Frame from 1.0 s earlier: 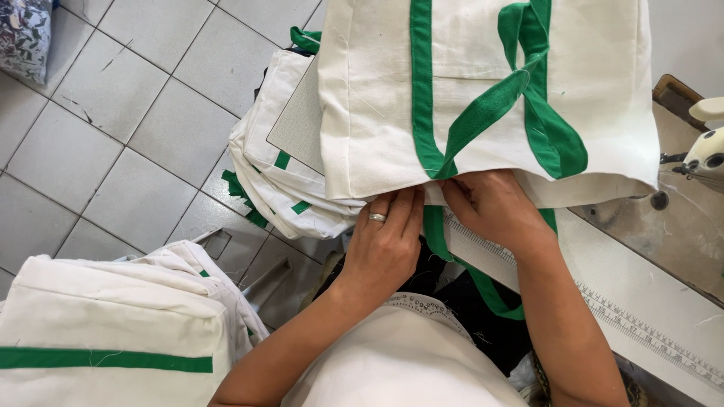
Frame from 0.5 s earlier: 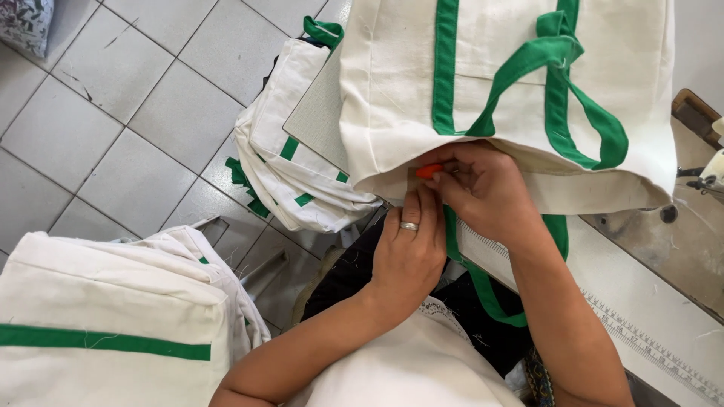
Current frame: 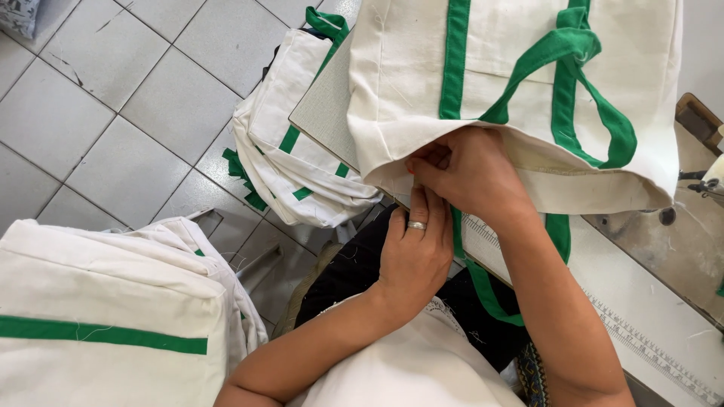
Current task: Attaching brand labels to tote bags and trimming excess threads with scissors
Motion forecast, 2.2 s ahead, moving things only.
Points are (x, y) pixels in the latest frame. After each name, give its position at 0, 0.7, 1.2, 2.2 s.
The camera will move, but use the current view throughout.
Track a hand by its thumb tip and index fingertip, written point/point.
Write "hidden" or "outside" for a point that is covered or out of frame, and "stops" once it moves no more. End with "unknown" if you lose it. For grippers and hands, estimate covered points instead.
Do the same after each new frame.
white tote bag with green handles: (515, 93) (517, 90) (527, 98) (471, 102)
small brown label: (423, 175) (424, 174) (468, 154) (549, 118)
left hand: (436, 221)/(440, 198) (435, 220)/(443, 189) (441, 230)/(452, 219) (523, 172)/(556, 148)
right hand: (412, 165)/(418, 164) (446, 156)/(439, 160) (431, 188)/(439, 187) (555, 130)/(549, 137)

